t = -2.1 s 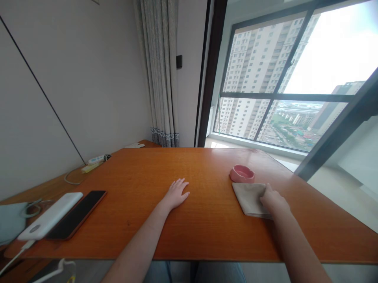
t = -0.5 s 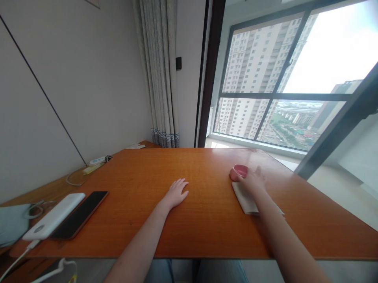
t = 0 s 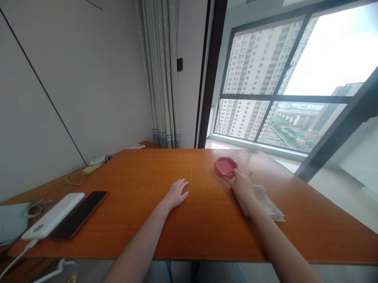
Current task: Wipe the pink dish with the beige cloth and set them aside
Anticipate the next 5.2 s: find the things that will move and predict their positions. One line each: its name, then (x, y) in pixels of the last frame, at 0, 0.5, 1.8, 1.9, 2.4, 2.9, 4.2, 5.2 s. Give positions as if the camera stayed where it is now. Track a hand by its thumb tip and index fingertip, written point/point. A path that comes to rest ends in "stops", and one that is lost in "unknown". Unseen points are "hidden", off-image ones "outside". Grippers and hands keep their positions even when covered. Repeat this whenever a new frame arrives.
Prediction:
pink dish: (226, 168) (187, 179) (121, 177) (125, 178) stops
beige cloth: (260, 203) (260, 203) (253, 201) (253, 201) (208, 198) (127, 208) (111, 212) (111, 212)
left hand: (188, 193)/(188, 182) (188, 191)/(186, 191) (141, 179)/(138, 172) (150, 182)/(149, 176) (176, 207)/(188, 206) (116, 205)/(108, 192) (188, 180)/(189, 177) (184, 179)/(187, 177)
right hand: (225, 177)/(230, 177) (190, 191)/(191, 181) unknown

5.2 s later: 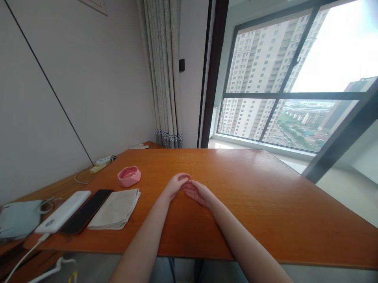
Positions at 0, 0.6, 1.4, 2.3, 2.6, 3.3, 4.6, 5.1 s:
pink dish: (129, 176) (135, 173) (191, 188) (190, 190) (191, 191) (192, 192) (183, 175) (183, 173)
beige cloth: (116, 209) (116, 209) (116, 209) (153, 178) (167, 167) (209, 171) (189, 181) (189, 181)
left hand: (186, 178)/(189, 176) (144, 178)/(142, 175) (195, 199)/(196, 201) unknown
right hand: (190, 181)/(189, 182) (193, 178)/(190, 181) (197, 180)/(194, 178) (201, 179)/(198, 176) (204, 171)/(204, 164) (207, 177)/(204, 171) (188, 190)/(180, 182) (188, 188)/(183, 182)

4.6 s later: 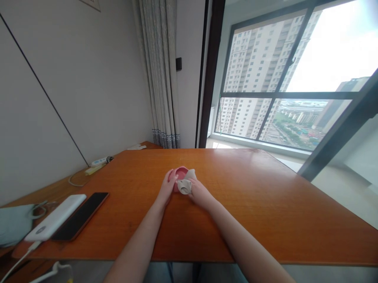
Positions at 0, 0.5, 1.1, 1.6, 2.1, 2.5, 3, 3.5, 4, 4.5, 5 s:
right hand: (186, 191)/(178, 184) (186, 189)/(181, 183) (186, 189)/(182, 186) (184, 188)/(182, 190) (185, 189)/(183, 188) (186, 188)/(185, 190) (186, 190)/(183, 188) (186, 188)/(185, 188) (183, 189)/(181, 187) (182, 189)/(181, 188) (188, 186)/(186, 185)

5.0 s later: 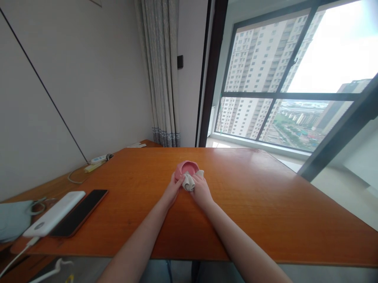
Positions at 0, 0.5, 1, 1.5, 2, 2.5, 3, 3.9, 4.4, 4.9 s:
pink dish: (187, 171) (182, 174) (185, 172) (184, 177) (181, 174) (190, 192) (184, 179) (182, 181) (191, 191) (179, 172)
beige cloth: (191, 182) (187, 184) (188, 182) (191, 180) (193, 178) (196, 180) (196, 175) (192, 175) (196, 177) (188, 173)
left hand: (184, 176)/(182, 171) (176, 172)/(176, 177) (181, 175)/(178, 169) (177, 172)/(181, 171) (184, 177)/(178, 168) (185, 177)/(193, 179) (178, 173)/(182, 167) (175, 173)/(178, 170) (186, 178)/(193, 179) (180, 174)/(174, 167)

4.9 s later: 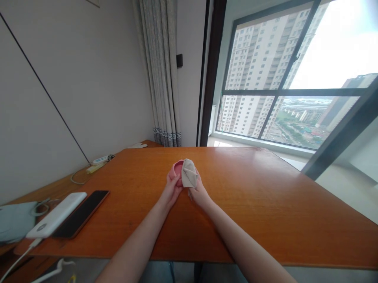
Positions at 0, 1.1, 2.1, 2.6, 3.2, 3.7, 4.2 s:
pink dish: (180, 172) (187, 179) (187, 184) (191, 185) (184, 179) (189, 180) (179, 174)
beige cloth: (189, 173) (198, 171) (194, 173) (198, 173) (194, 172) (210, 169) (196, 177)
left hand: (181, 174)/(175, 168) (181, 174)/(187, 172) (184, 177)/(184, 173) (182, 173)/(191, 174) (181, 174)/(181, 169) (183, 177)/(186, 172) (177, 172)/(172, 170)
right hand: (186, 181)/(187, 167) (195, 175)/(194, 165) (193, 179)/(190, 170) (199, 179)/(194, 173) (194, 181)/(190, 175) (211, 167)/(208, 164) (194, 175)/(192, 169)

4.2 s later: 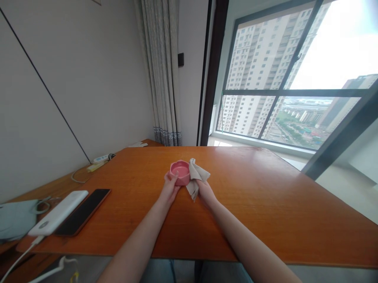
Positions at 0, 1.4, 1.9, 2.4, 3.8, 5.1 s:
pink dish: (180, 173) (189, 179) (191, 187) (184, 177) (194, 179) (184, 176)
beige cloth: (197, 176) (203, 170) (200, 170) (199, 173) (208, 168) (198, 183)
left hand: (178, 171)/(173, 169) (183, 172)/(185, 169) (183, 174)/(192, 175) (179, 171)/(180, 167) (183, 172)/(189, 170) (179, 171)/(180, 168)
right hand: (195, 174)/(193, 168) (200, 171)/(197, 166) (199, 172)/(195, 165) (195, 174)/(193, 169) (202, 170)/(202, 163) (197, 173)/(194, 173)

